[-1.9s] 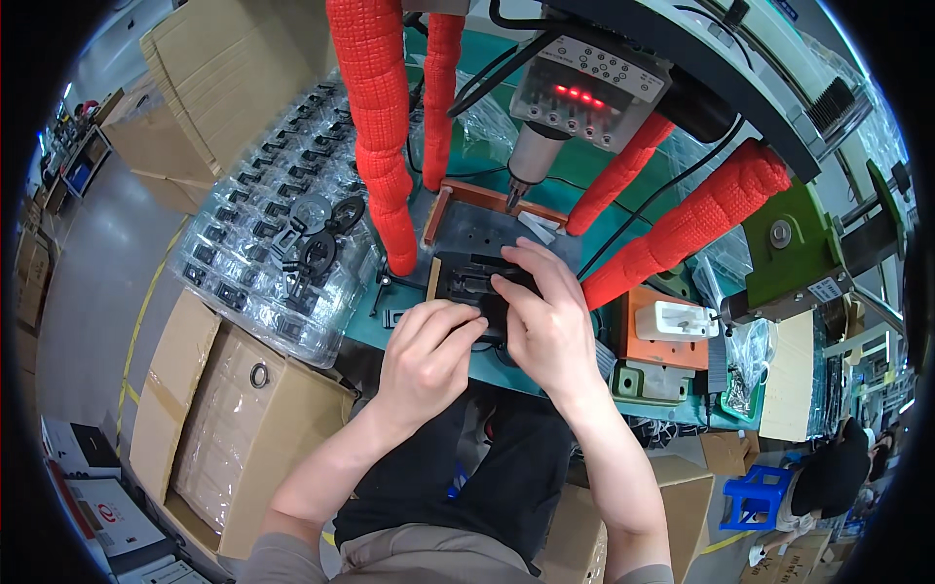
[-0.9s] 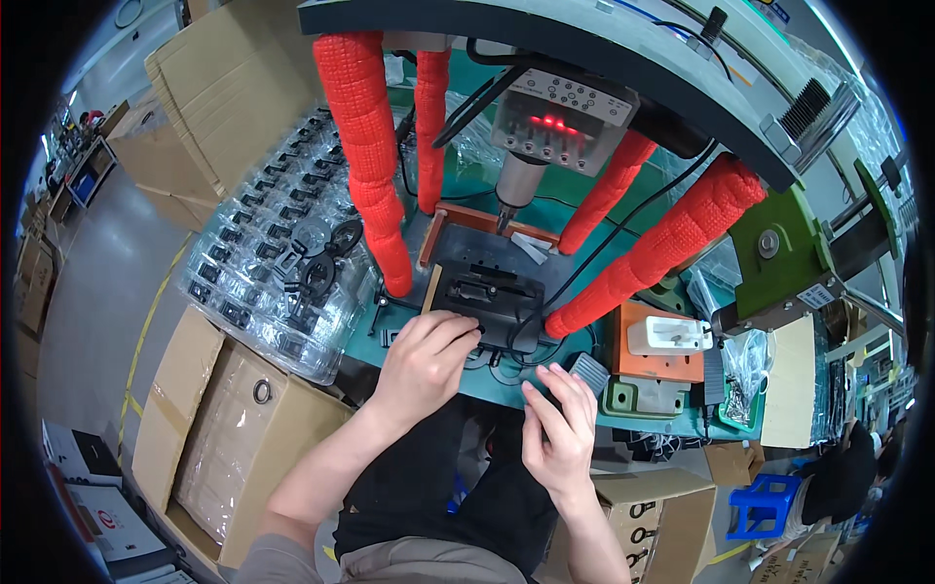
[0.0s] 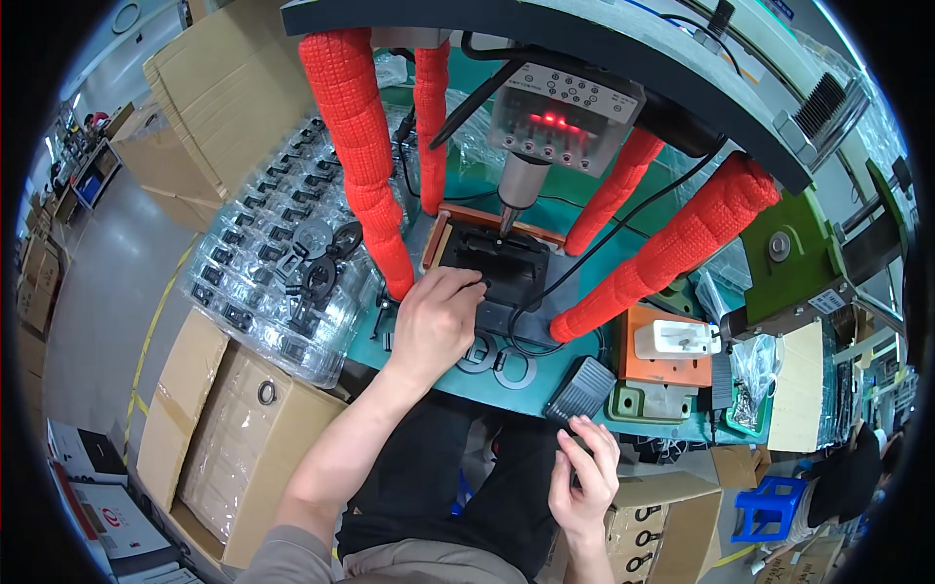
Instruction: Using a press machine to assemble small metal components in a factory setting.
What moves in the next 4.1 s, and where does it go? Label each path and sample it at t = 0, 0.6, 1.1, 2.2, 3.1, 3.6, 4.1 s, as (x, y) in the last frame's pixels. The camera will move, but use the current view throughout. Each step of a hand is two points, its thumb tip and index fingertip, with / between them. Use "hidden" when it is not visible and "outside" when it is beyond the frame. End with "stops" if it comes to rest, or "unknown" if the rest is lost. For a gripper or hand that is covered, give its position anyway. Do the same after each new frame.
left hand: (476, 300)/(481, 290) (486, 311)/(494, 294) (497, 320)/(493, 294) (511, 328)/(492, 297) (512, 332)/(496, 302) (491, 316)/(494, 292) (484, 312)/(494, 295)
right hand: (560, 458)/(557, 438) (569, 425)/(588, 392) (570, 418)/(596, 386) (570, 416)/(597, 383) (541, 492)/(542, 474) stops

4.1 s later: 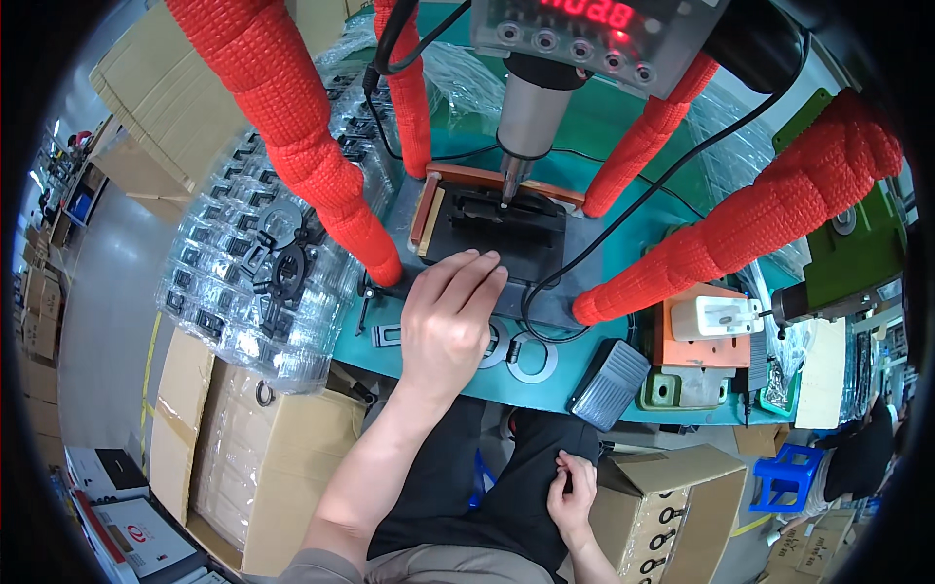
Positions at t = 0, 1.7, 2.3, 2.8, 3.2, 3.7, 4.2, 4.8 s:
black metal ring: (264, 393) (264, 393) (264, 393) (254, 397) (501, 490) (539, 500) (537, 493) (597, 491)
left hand: (489, 293)/(500, 272) (476, 485)/(493, 478) (243, 432)/(237, 418) (260, 418)/(273, 418) (374, 466)/(380, 463) (336, 157)/(316, 155) (355, 152)/(319, 153) (255, 142)/(252, 138)
right hand: (563, 474)/(561, 457) (562, 474)/(562, 455) (573, 468)/(570, 449) (520, 486)/(518, 464) (504, 476)/(496, 457) (549, 490)/(546, 476) (553, 490)/(548, 474) (612, 489)/(613, 471)

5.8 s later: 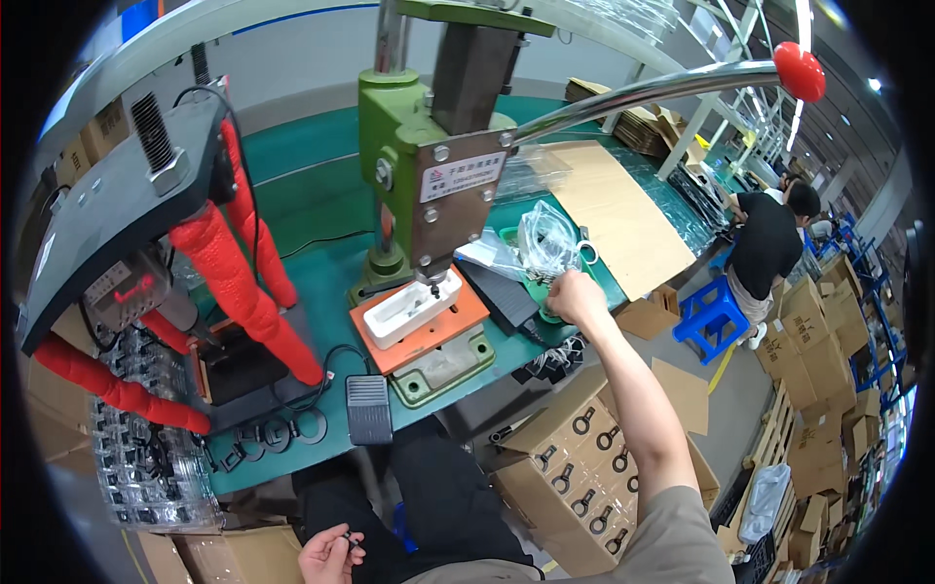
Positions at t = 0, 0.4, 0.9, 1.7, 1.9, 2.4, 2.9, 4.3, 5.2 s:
black metal ring: (487, 431) (496, 403) (402, 473) (383, 485) (383, 488) (383, 490) (375, 496) (391, 506) (328, 509)
small black hinge bracket: (351, 543) (357, 532) (370, 510) (367, 509) (365, 508) (366, 516) (365, 521) (359, 536) (310, 535)
small silver pin: hidden hidden (419, 426) (425, 435) (426, 451) (423, 495) (416, 507) hidden hidden
left hand: (346, 537)/(347, 529) (387, 517)/(381, 502) (389, 510)/(379, 498) (378, 513)/(369, 503) (375, 517)/(364, 506) (375, 521)/(363, 509) (372, 527)/(360, 514) (373, 536)/(366, 518) (331, 539)/(319, 526)
right hand: (557, 301)/(560, 300) (499, 353)/(489, 351) (418, 429)/(411, 424) (425, 441)/(424, 429) (432, 462)/(432, 447) (426, 501)/(413, 481) (418, 512)/(412, 492) (396, 533)/(381, 516) (326, 462)/(302, 449)

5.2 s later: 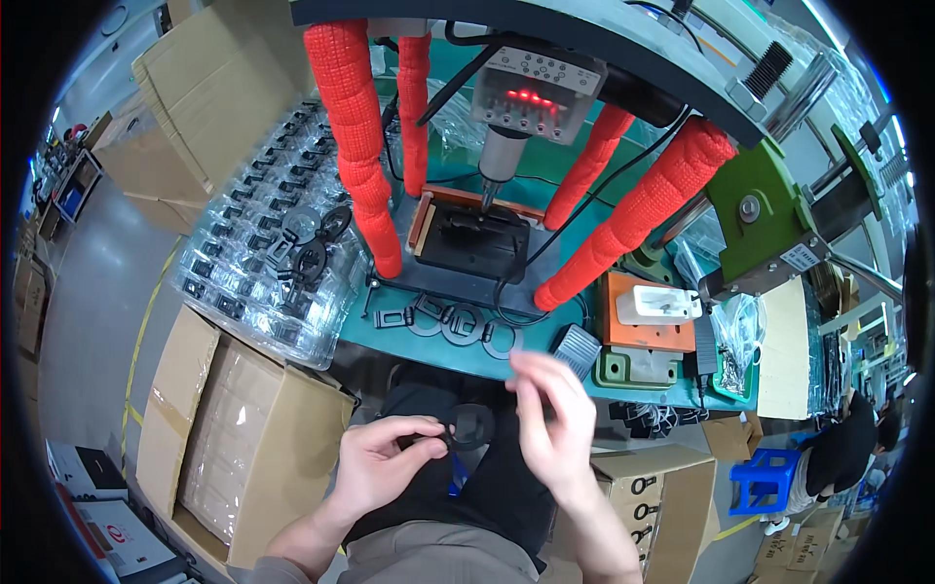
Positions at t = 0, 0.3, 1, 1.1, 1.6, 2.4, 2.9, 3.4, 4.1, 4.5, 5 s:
black fixture block: (475, 244) (480, 240) (474, 267) stops
black ring with hinged bracket: (481, 223) (487, 223) (475, 237) (475, 237) (488, 257) (286, 245) stops
black metal ring: (469, 425) (451, 436) (442, 431) (445, 434) (445, 444) (395, 416) (495, 236) (495, 231) (483, 237) stops
small black hinge bracket: (427, 437) (410, 451) (402, 447) (406, 450) (411, 458) (365, 436) (462, 243) hidden hidden (455, 249) (462, 248)
left hand: (444, 452)/(445, 435) (427, 458)/(424, 440) (415, 453)/(415, 437) (420, 455)/(419, 439) (420, 464)/(422, 449) (380, 447)/(375, 429) (460, 259)/(472, 245) (460, 239)/(475, 233) (459, 252)/(472, 245) (458, 306)/(469, 291) (470, 308)/(474, 295)
right hand: (517, 385)/(511, 360) (475, 286)/(466, 264) (520, 253)/(515, 228) (526, 252)/(520, 226) (527, 288)/(515, 256) (412, 309)/(395, 283) (521, 255)/(514, 224) (517, 259)/(515, 223) (509, 264)/(515, 224) (511, 296)/(516, 244) (504, 314)/(495, 270)

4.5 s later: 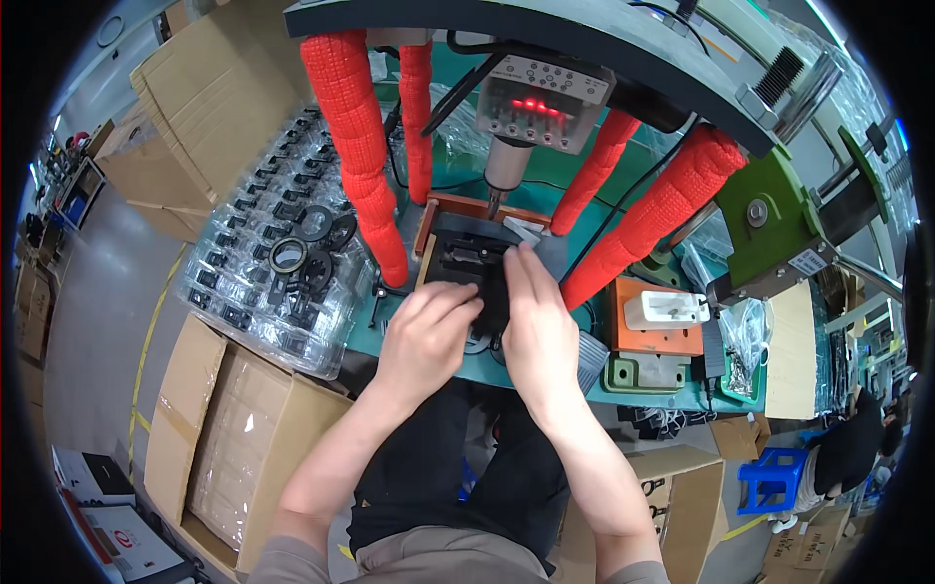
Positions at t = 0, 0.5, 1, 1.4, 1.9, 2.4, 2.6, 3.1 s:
black fixture block: (472, 276) (477, 271) (485, 250) (484, 249) (488, 248) (479, 251) stops
black metal ring: (482, 247) (489, 246) (493, 228) (492, 227) (492, 226) hidden hidden hidden
small black hinge bracket: (460, 255) (467, 254) (471, 231) (470, 229) (468, 226) hidden hidden hidden
left hand: (464, 313)/(476, 297) (476, 314)/(480, 302) (481, 287)/(483, 276) (480, 284)/(483, 277) (477, 281)/(482, 276) (477, 285)/(478, 274) (465, 360)/(468, 342) (206, 427)/(194, 414)
right hand: (518, 302)/(522, 250) (511, 320)/(502, 276) (533, 396)/(525, 363) (579, 416)/(584, 387) (573, 407)/(596, 366) (573, 417)/(598, 377) (586, 439)/(608, 409) (553, 465)/(564, 439)

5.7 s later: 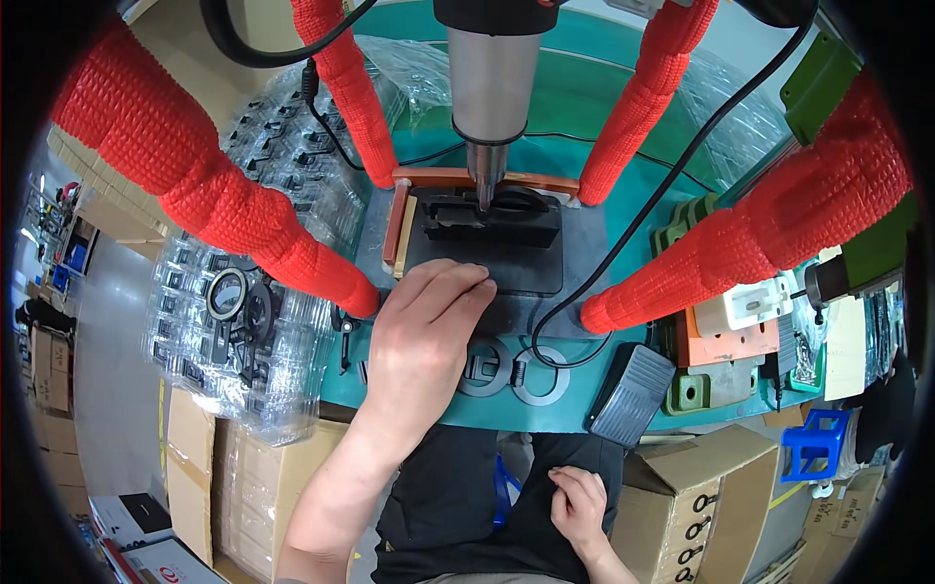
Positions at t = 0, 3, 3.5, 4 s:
black fixture block: (485, 244) (525, 254) stops
cardboard sheet with clear plastic tray: hidden hidden (422, 558) outside
right hand: (561, 488)/(551, 476) (258, 570)/(277, 563) (365, 582)/(373, 574) (532, 577)/(540, 559)

